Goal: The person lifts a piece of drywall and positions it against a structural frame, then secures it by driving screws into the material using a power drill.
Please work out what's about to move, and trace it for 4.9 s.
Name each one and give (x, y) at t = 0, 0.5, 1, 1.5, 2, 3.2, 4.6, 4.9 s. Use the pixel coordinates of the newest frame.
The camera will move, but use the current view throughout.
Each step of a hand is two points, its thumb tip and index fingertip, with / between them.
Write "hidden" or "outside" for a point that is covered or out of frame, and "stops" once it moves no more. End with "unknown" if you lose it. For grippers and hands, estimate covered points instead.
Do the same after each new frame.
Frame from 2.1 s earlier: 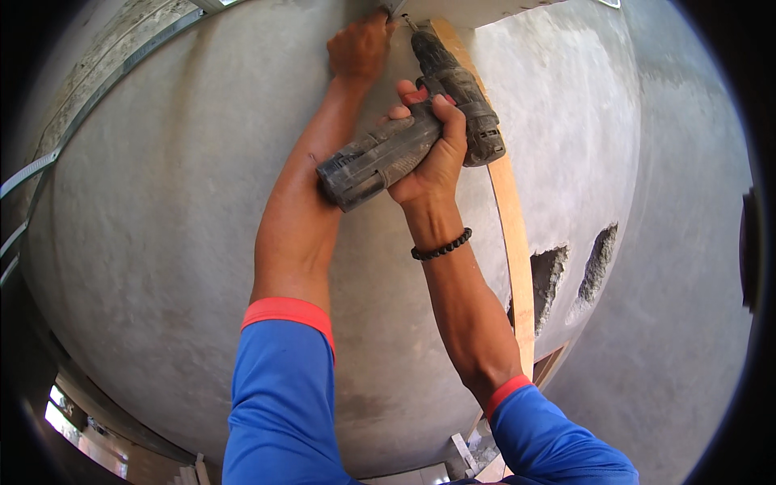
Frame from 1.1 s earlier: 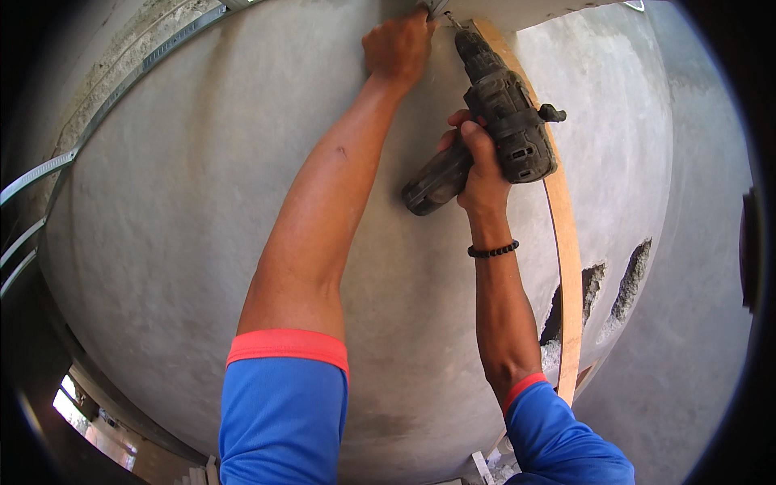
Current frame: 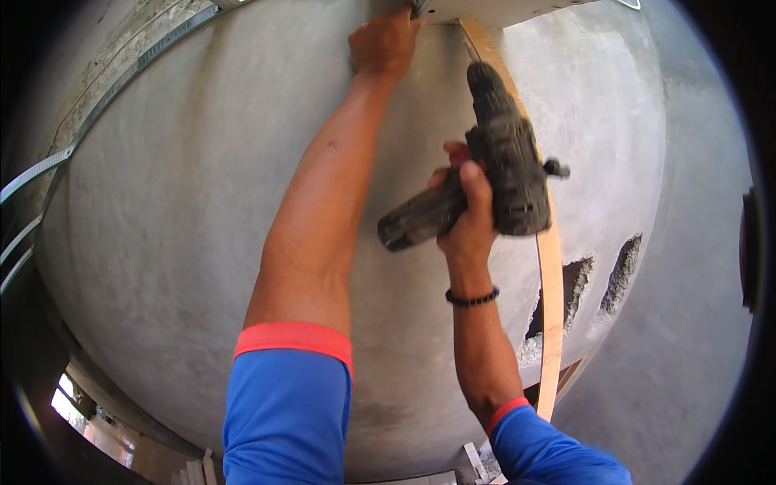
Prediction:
dark gray cordless drill: (500, 164) (574, 368) (558, 450) (552, 475) (544, 484) outside outside outside
small black screw: hidden hidden hidden hidden hidden (461, 445) (492, 377) (554, 352)
left hand: (416, 22)/(404, 11) (391, 25)/(384, 27) (432, 417)/(441, 414) (448, 456)/(461, 457) (451, 463)/(459, 468) (454, 448)/(461, 442) (384, 341)/(397, 348) (225, 58)/(222, 65)
right hand: (469, 164)/(469, 144) (543, 407)/(531, 347) outside/(522, 454) outside/(530, 477) outside outside/(537, 470) outside outside

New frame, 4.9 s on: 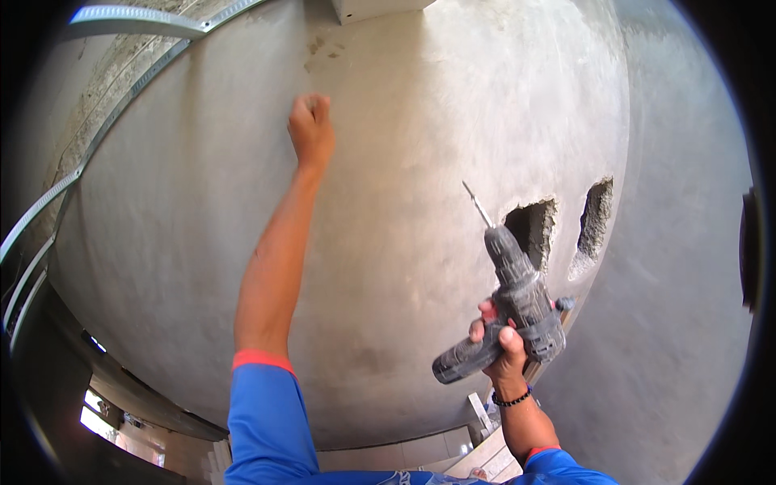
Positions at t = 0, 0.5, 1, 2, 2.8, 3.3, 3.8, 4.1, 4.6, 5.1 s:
dark gray cordless drill: (521, 310) (448, 116) (422, 96) (420, 96) (414, 97) (404, 90) (428, 112) (490, 219) (513, 347) (503, 367)
small black screw: (467, 188) (406, 42) (388, 28) (384, 29) (386, 29) (381, 29) hidden hidden hidden hidden
left hand: (327, 101)/(318, 101) (346, 27)/(338, 20) (345, 27)/(336, 27) (348, 27)/(340, 26) (351, 27)/(344, 25) (350, 29)/(343, 30) (344, 27)/(336, 22) (349, 31)/(344, 31) (410, 347)/(417, 340) (433, 372)/(436, 371)
right hand: (503, 329)/(494, 295) (438, 119)/(428, 113) (413, 90)/(404, 91) (413, 91)/(402, 89) (399, 94)/(394, 92) (390, 87)/(384, 87) (418, 109)/(397, 106) (486, 233)/(461, 226) (499, 371)/(496, 356) (491, 388)/(490, 369)

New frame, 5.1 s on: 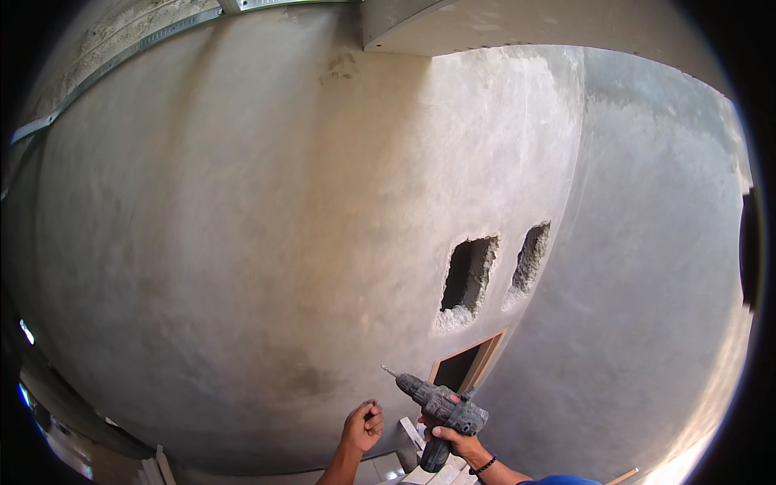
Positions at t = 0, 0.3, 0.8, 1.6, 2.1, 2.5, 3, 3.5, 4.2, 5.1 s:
dark gray cordless drill: (444, 410) (446, 411) (457, 411) (461, 420) (465, 425) (465, 428) (469, 427) (469, 408) (484, 367) (552, 342)
small black screw: hidden hidden (389, 365) (389, 397) (386, 412) (386, 414) (394, 414) (412, 355) (455, 252) hidden
left hand: (369, 406)/(373, 404) (374, 383)/(383, 387) (382, 366)/(390, 370) (390, 398)/(384, 413) (388, 414)/(380, 428) (387, 417)/(369, 424) (396, 415)/(385, 418) (410, 354)/(414, 358) (350, 175)/(340, 164) unknown
right hand: (433, 430)/(431, 410) (433, 432)/(430, 413) (443, 434)/(439, 408) (452, 443)/(460, 404) (466, 448)/(456, 412) (467, 449)/(454, 415) (472, 449)/(459, 419) (461, 432)/(453, 409) (452, 385)/(459, 356) (528, 360)/(523, 332)

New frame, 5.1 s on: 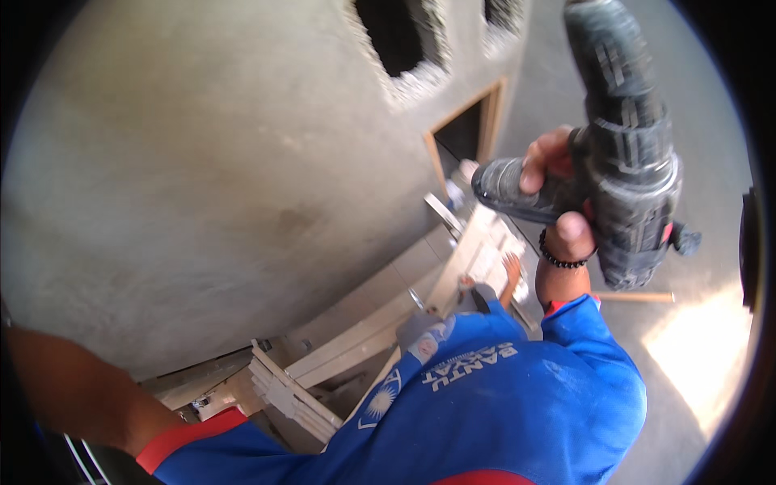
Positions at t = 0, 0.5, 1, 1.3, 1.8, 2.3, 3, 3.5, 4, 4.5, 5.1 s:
dark gray cordless drill: (618, 176) (643, 201) (590, 144) (513, 38) (429, 11) (411, 22) hidden hidden hidden hidden hidden
right hand: (563, 222)/(546, 128) (617, 232)/(607, 162) (560, 179)/(549, 109) (495, 73)/(464, 25) (433, 31)/(392, 15) (415, 44)/(376, 30) unknown

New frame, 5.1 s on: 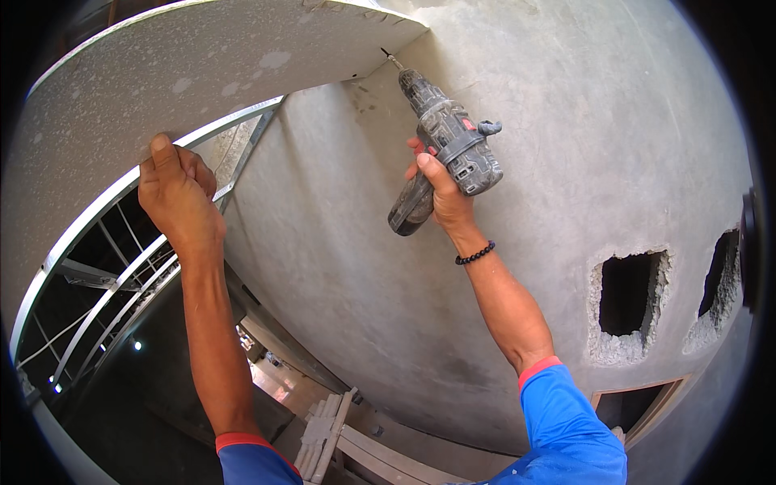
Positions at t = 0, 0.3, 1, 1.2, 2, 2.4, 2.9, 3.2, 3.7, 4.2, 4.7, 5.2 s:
dark gray cordless drill: (449, 138) (437, 142) (441, 127) (440, 120) (440, 120) (445, 116) (458, 125) (523, 248) (518, 377) (509, 419) (514, 428) (523, 433)
small black screw: hidden hidden hidden hidden hidden hidden hidden hidden hidden (435, 356) (456, 352) (465, 348)
left hand: (158, 135)/(180, 168) (167, 133)/(186, 163) (174, 120)/(195, 140) (175, 121)/(197, 139) (181, 120)/(200, 140) (175, 121)/(185, 111) (178, 133)/(199, 157) (354, 303)/(364, 322) (454, 376)/(460, 378) (435, 359)/(434, 359) (453, 352)/(456, 355) (460, 347)/(463, 351)
right hand: (423, 158)/(421, 140) (414, 161)/(443, 116) (431, 145)/(430, 111) (428, 141)/(432, 100) (429, 137)/(432, 95) (421, 136)/(424, 122) (433, 141)/(437, 123) (498, 273)/(495, 242) (490, 404)/(510, 363) (481, 443)/(500, 407) (486, 451)/(506, 421) (489, 454)/(539, 407)

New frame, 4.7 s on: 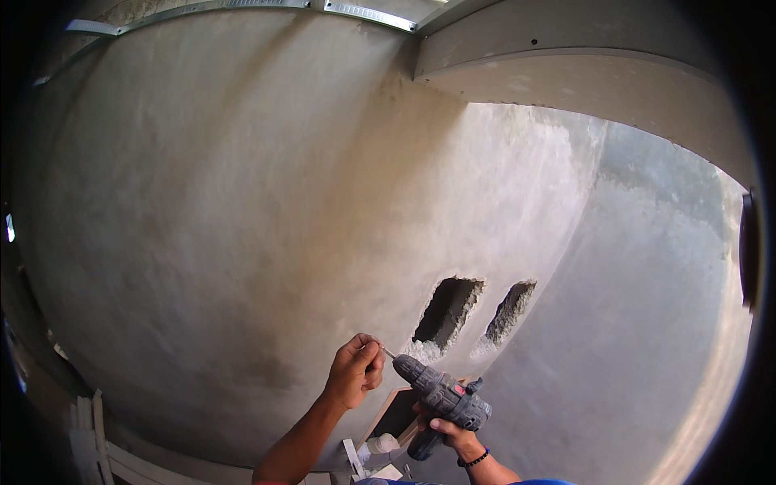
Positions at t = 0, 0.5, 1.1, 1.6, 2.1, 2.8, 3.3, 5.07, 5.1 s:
dark gray cordless drill: (444, 398) (446, 401) (444, 401) (437, 401) (442, 382) (555, 224) (563, 222) (532, 195) (536, 195)
small black screw: (377, 344) (376, 340) (374, 345) (375, 334) (408, 278) (543, 79) (548, 71) hidden hidden
left hand: (374, 345)/(377, 347) (370, 340)/(372, 344) (367, 336)/(373, 340) (370, 332)/(376, 335) (409, 283)/(419, 286) (534, 84)/(545, 88) (539, 76)/(549, 81) (603, 49)/(591, 37) (601, 50)/(589, 37)
right hand: (431, 424)/(424, 399) (431, 427)/(440, 382) (432, 427)/(428, 393) (420, 421)/(430, 386) (419, 386)/(448, 355) (520, 226)/(550, 197) (524, 226)/(545, 199) (510, 187)/(578, 162) (511, 187)/(578, 161)

